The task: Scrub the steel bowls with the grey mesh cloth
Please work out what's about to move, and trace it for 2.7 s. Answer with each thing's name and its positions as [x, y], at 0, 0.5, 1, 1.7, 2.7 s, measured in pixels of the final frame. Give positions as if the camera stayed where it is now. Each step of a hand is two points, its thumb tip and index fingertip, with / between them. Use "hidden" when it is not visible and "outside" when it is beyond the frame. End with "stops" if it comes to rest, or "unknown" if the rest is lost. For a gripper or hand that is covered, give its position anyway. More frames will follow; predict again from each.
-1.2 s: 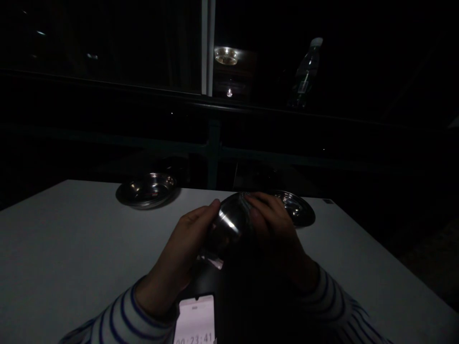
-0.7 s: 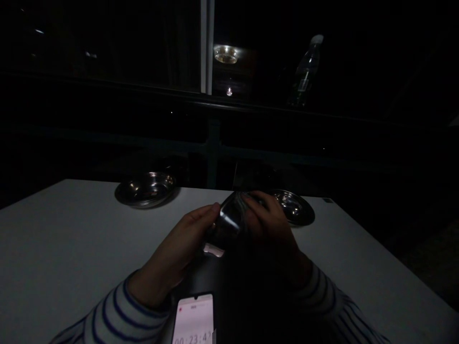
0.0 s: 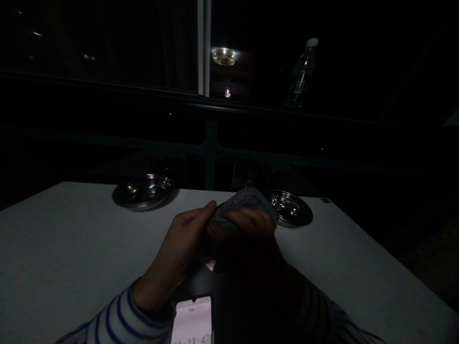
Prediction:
steel bowl: [226, 235] [226, 234] [220, 220] [217, 239] [225, 233]
grey mesh cloth: [244, 204] [246, 202] [250, 214] [244, 207] [243, 206]
left hand: [220, 205]/[221, 223] [224, 205]/[228, 224] [200, 192]/[206, 198] [217, 202]/[221, 222] [214, 201]/[222, 212]
right hand: [225, 242]/[218, 219] [223, 248]/[214, 223] [258, 209]/[246, 190] [224, 242]/[216, 218] [246, 216]/[234, 199]

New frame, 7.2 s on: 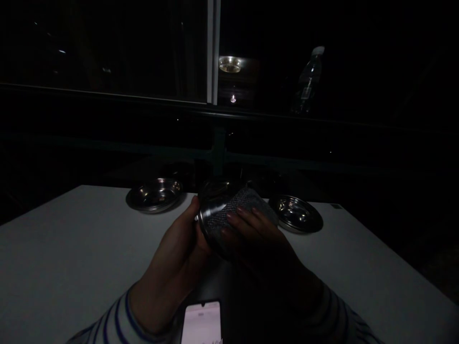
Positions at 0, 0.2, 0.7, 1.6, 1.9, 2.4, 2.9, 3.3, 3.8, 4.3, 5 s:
steel bowl: [222, 212] [221, 212] [227, 220] [238, 234] [235, 234] [227, 235] [220, 223] [224, 221] [231, 234] [232, 237] [234, 227]
grey mesh cloth: [240, 210] [239, 211] [240, 213] [252, 216] [246, 216] [236, 213] [238, 217] [236, 217] [244, 212] [244, 210] [266, 210]
right hand: [233, 254]/[221, 234] [233, 252]/[219, 236] [226, 257]/[214, 239] [258, 218]/[247, 201] [248, 227]/[240, 205] [222, 256]/[217, 225] [215, 268]/[203, 246] [217, 265]/[205, 246] [225, 260]/[219, 230] [234, 243]/[233, 217] [270, 207]/[256, 195]

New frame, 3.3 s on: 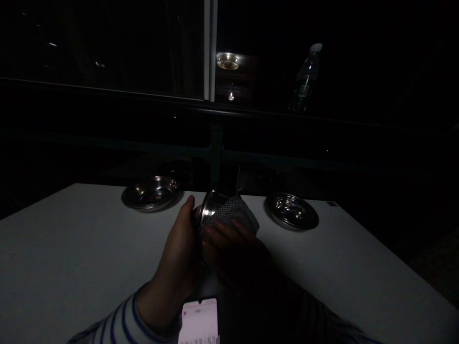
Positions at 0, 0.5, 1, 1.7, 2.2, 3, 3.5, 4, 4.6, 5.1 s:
steel bowl: [219, 219] [226, 232] [227, 235] [230, 225] [232, 230] [224, 239] [225, 221] [217, 214] [209, 207] [212, 199]
grey mesh cloth: [232, 215] [240, 210] [240, 208] [262, 208] [259, 212] [238, 210] [237, 216] [235, 217] [240, 212] [246, 210]
left hand: [202, 200]/[219, 204] [208, 202]/[218, 230] [213, 202]/[222, 235] [209, 199]/[219, 209] [221, 205]/[230, 220] [219, 208]/[232, 221] [214, 207]/[225, 210] unknown
right hand: [213, 263]/[201, 244] [221, 258]/[215, 228] [230, 241]/[229, 215] [266, 205]/[252, 193] [264, 207]/[250, 194] [222, 254]/[216, 225] [214, 267]/[204, 240] [217, 270]/[202, 247] [226, 256]/[210, 244] [241, 247]/[233, 229]

